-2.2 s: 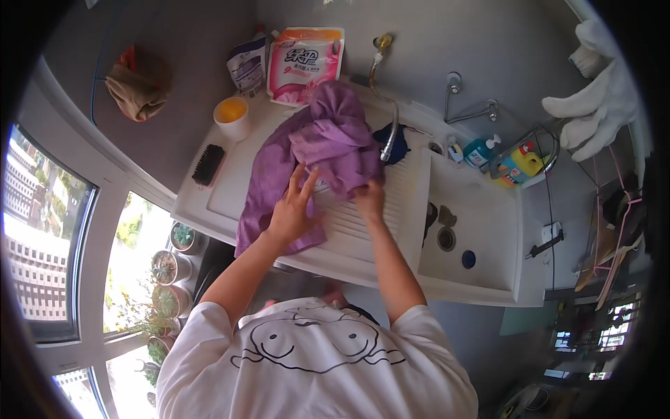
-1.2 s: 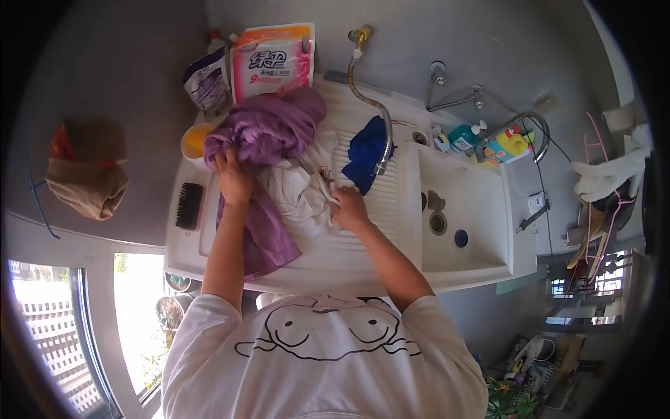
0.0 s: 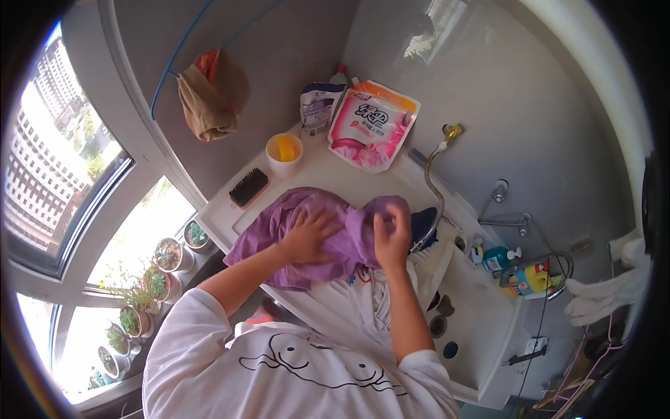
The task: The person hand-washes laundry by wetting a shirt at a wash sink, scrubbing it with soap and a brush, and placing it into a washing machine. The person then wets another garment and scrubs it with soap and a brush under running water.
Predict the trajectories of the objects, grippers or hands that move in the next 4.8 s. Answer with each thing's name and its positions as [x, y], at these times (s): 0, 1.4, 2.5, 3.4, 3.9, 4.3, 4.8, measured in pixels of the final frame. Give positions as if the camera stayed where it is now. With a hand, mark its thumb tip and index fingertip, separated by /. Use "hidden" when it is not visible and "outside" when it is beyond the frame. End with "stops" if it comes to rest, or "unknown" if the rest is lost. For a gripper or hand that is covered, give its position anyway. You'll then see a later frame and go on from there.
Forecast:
purple garment: [314, 236] [323, 211] [329, 197] stops
white printed T-shirt: [372, 299] [372, 299] [421, 308] [392, 296] [386, 288] [435, 313] [438, 304]
left hand: [332, 256]/[339, 223] [328, 218]/[324, 194] [347, 248]/[350, 243] [372, 290]/[374, 271] [314, 220]/[317, 220] [337, 257]/[339, 259] [398, 309]/[405, 300]
right hand: [376, 218]/[388, 206] [380, 207]/[390, 198] [483, 318]/[486, 311] [428, 287]/[412, 276] [463, 325]/[457, 304] [476, 334]/[474, 304] [492, 319]/[486, 295]

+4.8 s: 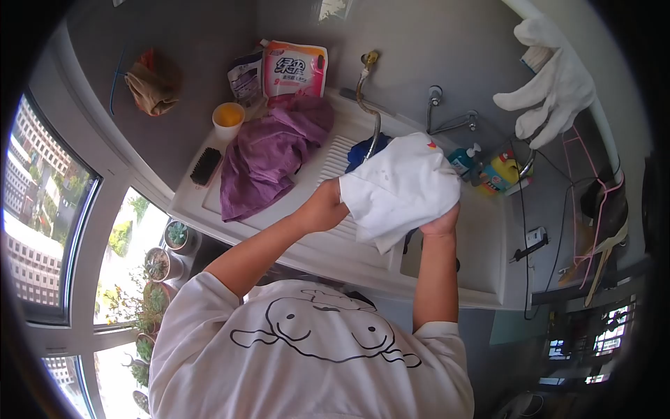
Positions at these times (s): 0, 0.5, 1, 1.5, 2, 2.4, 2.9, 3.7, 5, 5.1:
white printed T-shirt: [400, 191] [360, 185] [353, 177] [354, 157] [321, 218] [321, 225] [312, 221] [325, 212] [331, 223] [330, 219]
left hand: [360, 202]/[364, 192] [301, 108]/[293, 97] [356, 106]/[374, 101] [243, 53]/[251, 46] [234, 225]/[240, 219] [240, 233]/[236, 222] [256, 201]/[247, 194] [257, 237]/[267, 231] [343, 161]/[343, 140] [335, 188]/[338, 164]
right hand: [457, 181]/[437, 158] [466, 188]/[465, 187] [373, 208]/[387, 167] [448, 180]/[452, 173] [382, 284]/[386, 272] [402, 236]/[403, 235] [358, 205]/[363, 201] [400, 262]/[400, 255] [381, 181]/[390, 169] [369, 202]/[375, 186]

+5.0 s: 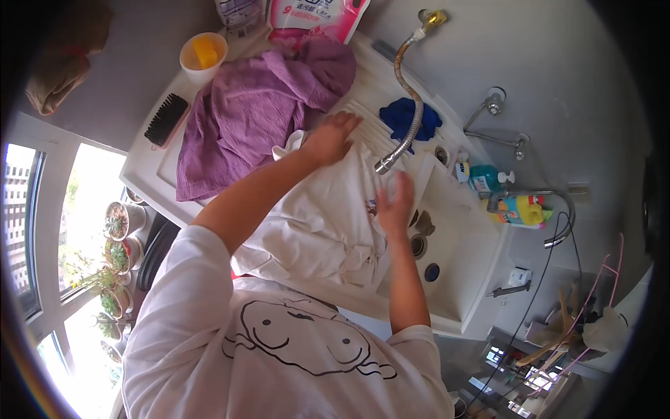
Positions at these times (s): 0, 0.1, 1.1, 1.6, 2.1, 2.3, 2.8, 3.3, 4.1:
white printed T-shirt: [314, 220] [314, 215] [326, 209] stops
left hand: [351, 145]/[360, 117] [331, 180]/[343, 149] [300, 185]/[299, 158] [301, 183]/[304, 157] [190, 276]/[204, 283] [193, 311]/[193, 310] [200, 336]/[198, 334] [204, 329]/[201, 328] [197, 344]/[192, 344]
right hand: [392, 186]/[409, 174] [369, 206]/[383, 188] [445, 26]/[436, 29] [417, 294]/[415, 287] [327, 349]/[331, 342] [323, 344]/[326, 331] [334, 364]/[337, 356] [330, 373]/[330, 359] [333, 377]/[334, 371]

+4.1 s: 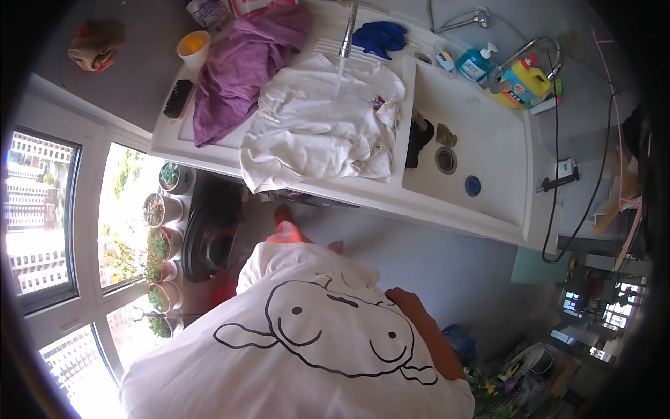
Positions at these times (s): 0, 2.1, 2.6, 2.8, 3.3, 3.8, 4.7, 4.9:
white printed T-shirt: [322, 120] [322, 120] [322, 120] [322, 120] [322, 120] [344, 126] [335, 140] [335, 140]
right hand: [384, 307]/[385, 301] [383, 307]/[380, 312] [396, 289]/[388, 295] [383, 280]/[377, 289] [381, 170]/[390, 167] [382, 65]/[393, 59] outside outside

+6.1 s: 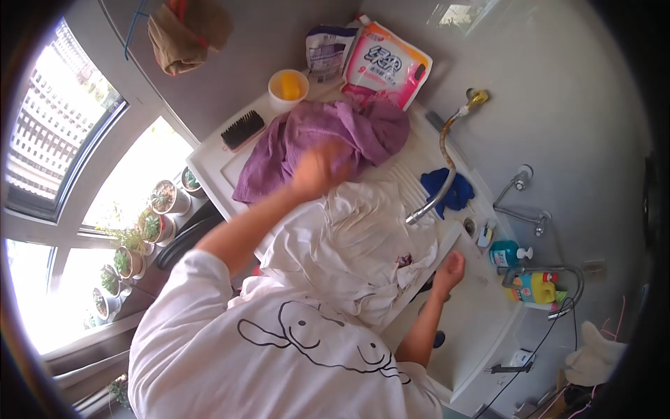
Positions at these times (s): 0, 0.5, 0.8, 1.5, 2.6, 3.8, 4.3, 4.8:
yellow soap bar: [289, 85] [288, 88] [288, 89] [295, 85] [284, 74] [279, 130] [386, 248] [404, 210]
white plastic cup: [288, 92] [295, 93] [286, 94] [292, 91] [282, 94] [301, 84] stops
left hand: [345, 166]/[346, 147] [304, 84]/[290, 75] [297, 80]/[285, 72] [296, 84]/[295, 74] [283, 81]/[278, 66] [275, 150]/[265, 130] [341, 278]/[356, 256] [329, 287]/[343, 267]
right hand: [451, 255]/[454, 252] [422, 289]/[423, 286] [418, 303]/[419, 300] [416, 313]/[416, 312] [288, 98]/[291, 79] [323, 137]/[326, 134] [372, 251]/[403, 235] [394, 212]/[415, 200]

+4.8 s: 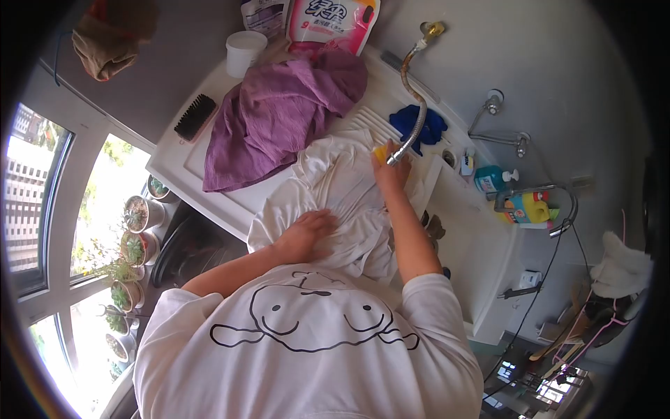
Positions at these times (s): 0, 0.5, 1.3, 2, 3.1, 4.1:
yellow soap bar: [381, 154] [380, 190] [387, 194] [390, 209] [375, 152] [403, 217]
flexible metal faucet: [422, 105] [422, 105] [422, 105] [401, 91] [376, 83] [376, 83]
left hand: [326, 251]/[335, 227] [332, 204]/[321, 164] [335, 206]/[326, 167] [381, 118]/[380, 121] [325, 211]/[309, 170] [331, 259]/[339, 236]
right hand: [371, 159]/[390, 141] [379, 202]/[397, 178] [389, 201]/[408, 180] [380, 213]/[403, 198] [359, 161]/[374, 148] [385, 224]/[401, 210]

